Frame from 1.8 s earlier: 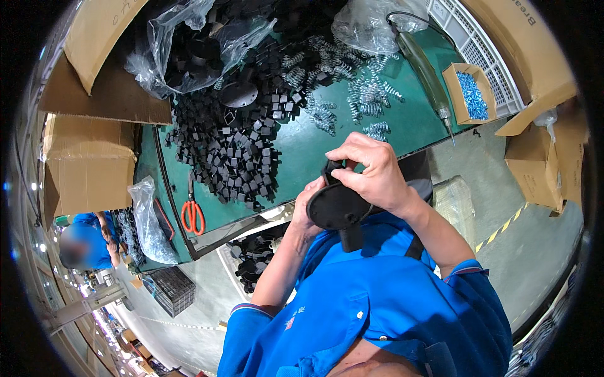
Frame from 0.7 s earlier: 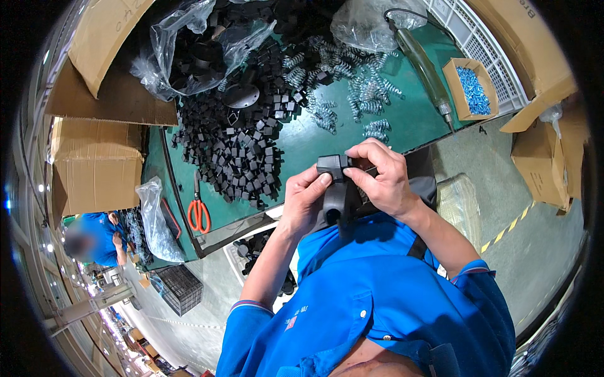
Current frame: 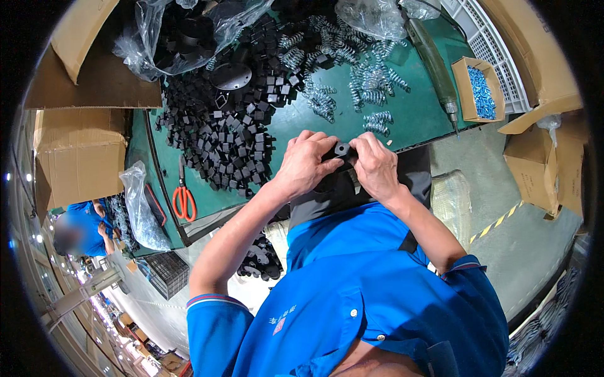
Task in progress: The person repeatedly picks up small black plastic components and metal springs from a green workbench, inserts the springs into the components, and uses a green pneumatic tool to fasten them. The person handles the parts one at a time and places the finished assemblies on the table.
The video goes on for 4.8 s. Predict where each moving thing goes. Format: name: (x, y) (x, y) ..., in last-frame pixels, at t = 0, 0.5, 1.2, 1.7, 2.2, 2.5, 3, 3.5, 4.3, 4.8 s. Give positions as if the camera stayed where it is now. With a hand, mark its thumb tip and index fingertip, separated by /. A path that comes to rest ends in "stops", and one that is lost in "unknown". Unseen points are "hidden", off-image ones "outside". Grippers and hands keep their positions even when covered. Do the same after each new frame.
green powered screwdriver: (433, 66) (433, 66) (456, 66) (492, 88) (505, 111) (505, 115) (448, 98) (438, 97) (487, 76) (437, 83)
round black plastic housing: (336, 164) (340, 147) (330, 153) (335, 151) (325, 139) (326, 137) (328, 136) (329, 137) (332, 139) (210, 266)
small blue screw: hidden hidden (432, 174) (415, 130) (422, 144) (419, 145) (370, 144) hidden hidden hidden
left hand: (336, 166)/(337, 143) (335, 157)/(331, 139) (349, 160)/(351, 135) (365, 155)/(360, 138) (352, 160)/(355, 139) (356, 156)/(362, 132) (361, 157)/(366, 133) (362, 157)/(366, 135) (360, 157)/(363, 136) (233, 246)/(221, 229)
right hand: (358, 154)/(354, 147) (409, 90)/(425, 63) (448, 86)/(442, 72) (473, 111)/(489, 54) (468, 133)/(488, 69) (455, 130)/(473, 71) (408, 117)/(415, 65) (392, 116)/(402, 67) (439, 87)/(437, 54) (472, 81)/(478, 73)

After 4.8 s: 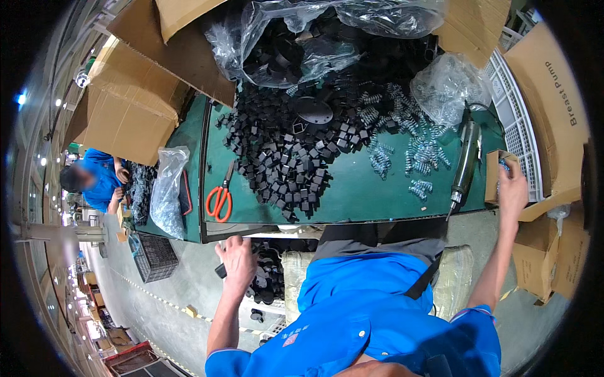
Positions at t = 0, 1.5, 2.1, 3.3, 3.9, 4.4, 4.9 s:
small black plastic cap: hidden hidden hidden hidden hidden (341, 138) (366, 179)
metal coil spring: hidden hidden (382, 139) (375, 175) (375, 175) (375, 175) hidden
left hand: (253, 258)/(248, 239) (350, 181)/(374, 177) (376, 138)/(384, 133) (352, 145)/(345, 128) (346, 128)/(338, 121) (342, 125)/(348, 119) (352, 173)/(366, 177)
right hand: (500, 169)/(506, 163) (452, 239)/(453, 238) (450, 233)/(444, 231) (466, 240)/(459, 235) (435, 225)/(430, 218) (419, 219)/(415, 212) (387, 197)/(388, 189)

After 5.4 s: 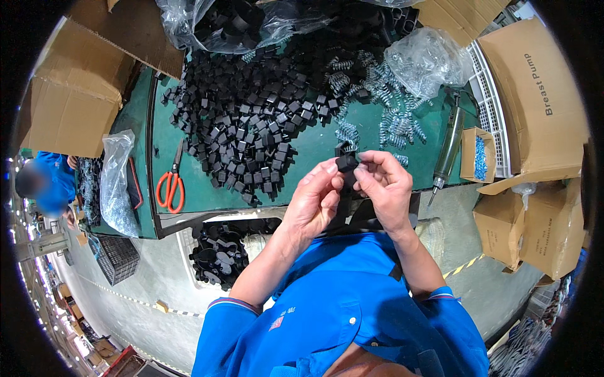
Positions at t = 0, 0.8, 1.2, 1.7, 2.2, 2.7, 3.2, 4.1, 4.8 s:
green powered screwdriver: (449, 143) (449, 143) (449, 143) (449, 143) (449, 143) (449, 143) (449, 143) (482, 140) (463, 134)
round black plastic housing: (349, 187) (348, 180) (344, 180) (361, 209) (366, 215) (356, 183) (346, 180) (345, 172) (344, 172)
small black plastic cap: (346, 163) (364, 145) (349, 148) (357, 177) (368, 182) (364, 171) hidden hidden hidden
small blue screw: hidden hidden hidden hidden hidden hidden hidden (413, 212) (394, 172)
left hand: (329, 163)/(336, 164) (345, 172)/(330, 150) (325, 153)/(329, 148) (352, 188)/(357, 177) (364, 187)/(368, 183) (362, 184)/(363, 161) (364, 186)/(370, 168) (368, 184)/(372, 164) (370, 186)/(376, 167)
right hand: (357, 172)/(356, 160) (363, 150)/(366, 140) (352, 156)/(358, 145) (372, 182)/(377, 171) (378, 191)/(385, 182) (376, 182)/(376, 169) (423, 163)/(439, 151) (476, 142)/(469, 102) (431, 133)/(443, 106)

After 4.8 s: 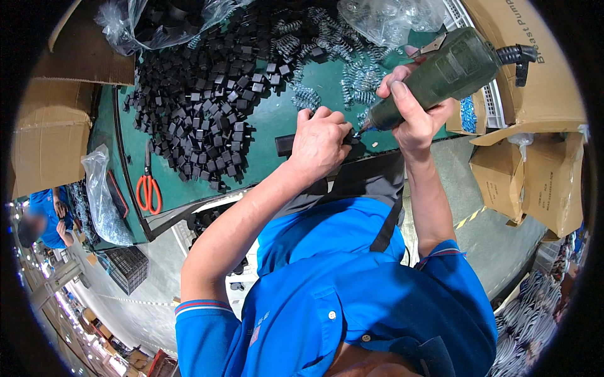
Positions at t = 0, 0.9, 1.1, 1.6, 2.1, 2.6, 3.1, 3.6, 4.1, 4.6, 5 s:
round black plastic housing: (311, 140) (312, 144) (318, 140) (168, 261) hidden hidden hidden hidden hidden hidden hidden
round black plastic housing: hidden hidden hidden hidden hidden (228, 57) (315, 142) (340, 117) stops
small blue screw: hidden hidden hidden hidden hidden (411, 167) (416, 159) (426, 158) stops
left hand: (343, 151)/(347, 129) (340, 149)/(340, 135) (341, 149)/(341, 134) (190, 227)/(181, 220) (173, 12)/(158, 13) (192, 67)/(201, 40) (308, 123)/(324, 104) (324, 81)/(325, 68) (338, 75)/(336, 64) (334, 89)/(331, 79) (333, 88)/(328, 83)
right hand: (395, 84)/(407, 50) (388, 120)/(385, 59) (420, 86)/(430, 77) (463, 104)/(465, 100) (475, 110)/(476, 112) (406, 172)/(411, 165) (413, 159)/(417, 153) (422, 157)/(428, 150) (437, 154)/(444, 146) (393, 135)/(393, 128) (385, 136)/(384, 131)

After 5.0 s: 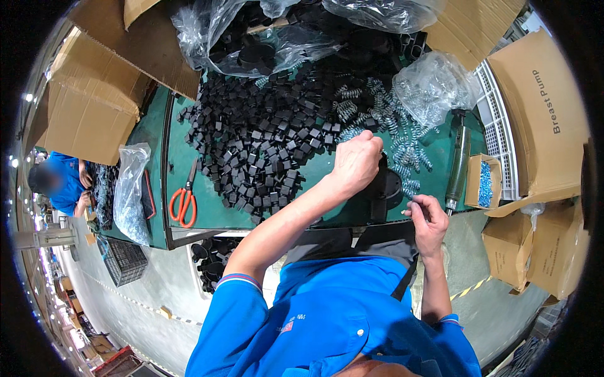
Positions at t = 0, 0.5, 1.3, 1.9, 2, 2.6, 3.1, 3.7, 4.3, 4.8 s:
round black plastic housing: (381, 186) (381, 186) (381, 186) (381, 182) (382, 183) (380, 183) (363, 231) (371, 199) (363, 194) (361, 191)
small black plastic cap: hidden hidden (370, 190) (401, 155) (399, 151) (379, 156) (365, 198) (387, 191) hidden hidden
left hand: (377, 156)/(374, 151) (322, 115)/(321, 99) (371, 200)/(363, 180) (372, 179)/(356, 154) (375, 179)/(357, 157) (361, 162)/(368, 161) (359, 205)/(368, 200) (382, 201)/(388, 181) (382, 204)/(386, 183) (383, 201)/(384, 185)
right hand: (413, 204)/(413, 200) (412, 203)/(411, 198) (369, 206)/(377, 185) (397, 164)/(401, 154) (395, 159)/(400, 149) (378, 160)/(384, 152) (373, 207)/(378, 198) (396, 201)/(393, 190) (413, 199)/(420, 186) (449, 166)/(460, 154)

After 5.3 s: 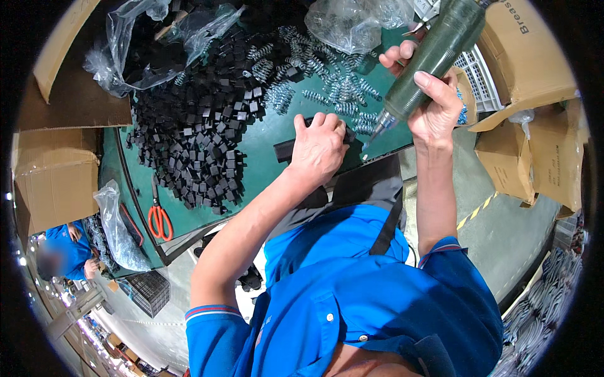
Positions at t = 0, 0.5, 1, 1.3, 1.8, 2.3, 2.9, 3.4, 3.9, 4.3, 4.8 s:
green powered screwdriver: (434, 57) (419, 65) (413, 76) (412, 78) (412, 63) (412, 83) stops
round black plastic housing: hidden hidden hidden hidden hidden hidden hidden (151, 70) (315, 147) (326, 136) (326, 136)
metal coil spring: hidden hidden hidden hidden hidden hidden hidden hidden hidden (339, 55) (321, 103)
small blue screw: (365, 146) (349, 134) hidden hidden hidden hidden hidden hidden hidden hidden hidden
small blue screw: hidden hidden hidden hidden hidden hidden hidden hidden (465, 110) (412, 169) (412, 152)
left hand: (342, 149)/(340, 128) (343, 150)/(342, 130) (344, 149)/(342, 131) (344, 149)/(341, 133) (343, 147)/(340, 128) (199, 225)/(197, 219) (181, 77)/(188, 63) (167, 91)/(162, 70) (295, 122)/(313, 112) (327, 63)/(331, 63) (322, 109)/(318, 99)
right hand: (419, 73)/(409, 39) (383, 75)/(387, 43) (363, 96)/(371, 59) (359, 108)/(362, 67) (396, 77)/(400, 64) (442, 79)/(445, 82) (453, 99)/(454, 100) (456, 99)/(457, 98) (466, 105)/(467, 102) (411, 170)/(416, 166) (407, 158)/(413, 149)

